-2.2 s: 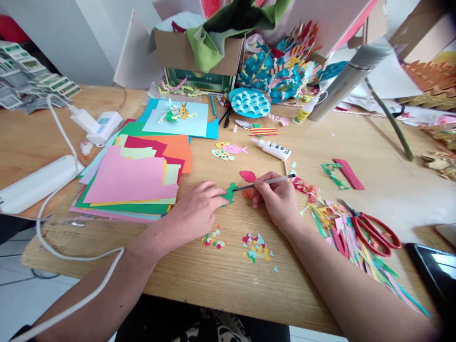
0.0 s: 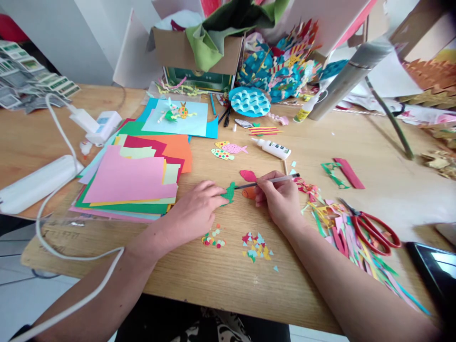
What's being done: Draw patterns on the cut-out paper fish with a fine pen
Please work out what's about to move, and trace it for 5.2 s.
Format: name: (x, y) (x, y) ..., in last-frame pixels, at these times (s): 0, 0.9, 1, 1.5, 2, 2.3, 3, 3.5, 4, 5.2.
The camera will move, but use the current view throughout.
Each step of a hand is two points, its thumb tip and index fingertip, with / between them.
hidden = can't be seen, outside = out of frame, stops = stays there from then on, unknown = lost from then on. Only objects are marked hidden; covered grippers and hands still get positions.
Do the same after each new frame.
right hand: (254, 180)/(260, 184) (250, 177)/(257, 183) (249, 177)/(256, 183) (250, 177)/(257, 182) (251, 178)/(259, 183) (252, 179)/(259, 183) (252, 179)/(259, 183) (252, 180)/(260, 184) (252, 182)/(260, 185) (250, 186)/(242, 180)

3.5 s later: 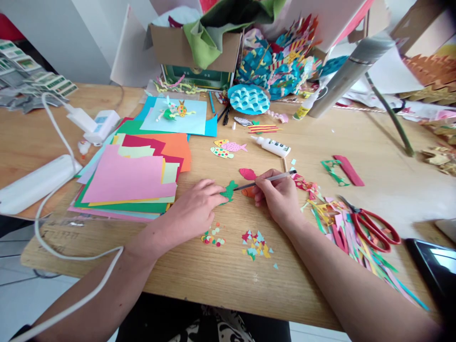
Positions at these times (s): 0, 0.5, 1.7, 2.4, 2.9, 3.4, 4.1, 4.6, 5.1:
fine grey pen: (265, 181) (266, 182) (266, 175) (246, 161) (241, 158) (265, 158) (274, 163) (274, 165) (272, 166)
green paper fish: (227, 192) (227, 192) (227, 192) (225, 194) (224, 194) (227, 181) (230, 182) (228, 184) (228, 185)
left hand: (206, 206)/(228, 201) (206, 206)/(228, 201) (205, 197)/(221, 199) (206, 198)/(218, 202) (206, 201)/(218, 202) (202, 185)/(214, 161) (223, 183)/(220, 165) (224, 185)/(221, 168) (216, 182)/(219, 167)
right hand: (251, 178)/(259, 182) (252, 180)/(260, 183) (249, 184)/(241, 179) (241, 182)/(228, 174) (245, 185)/(225, 173) (247, 179)/(241, 167) (250, 177)/(251, 165) (247, 177)/(250, 166) (244, 178)/(250, 165)

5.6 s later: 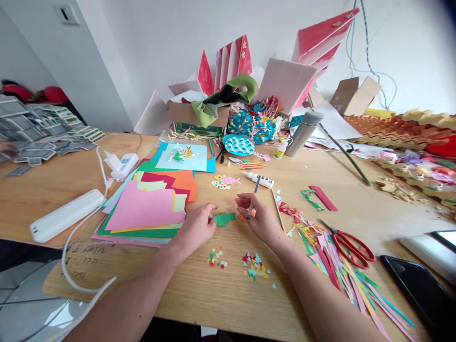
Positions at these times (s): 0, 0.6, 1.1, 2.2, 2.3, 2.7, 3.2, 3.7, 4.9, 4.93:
fine grey pen: (253, 197) (263, 201) (252, 207) (241, 214) (241, 214) (247, 210) (266, 201) (245, 216) (257, 210) (257, 210)
left hand: (209, 221)/(217, 208) (207, 223)/(213, 222) (211, 228)/(215, 224) (210, 226)/(215, 224) (210, 226)/(215, 224) (210, 226)/(215, 224) (226, 231)/(234, 227) (219, 227)/(225, 229) (218, 228)/(232, 221) (218, 228)/(232, 222)
right hand: (239, 208)/(238, 199) (258, 192)/(252, 202) (245, 204)/(246, 207) (230, 212)/(237, 216) (230, 211)/(237, 216) (239, 206)/(243, 212) (256, 195)/(249, 193) (236, 214)/(229, 213) (246, 207)/(246, 212) (246, 207)/(247, 212)

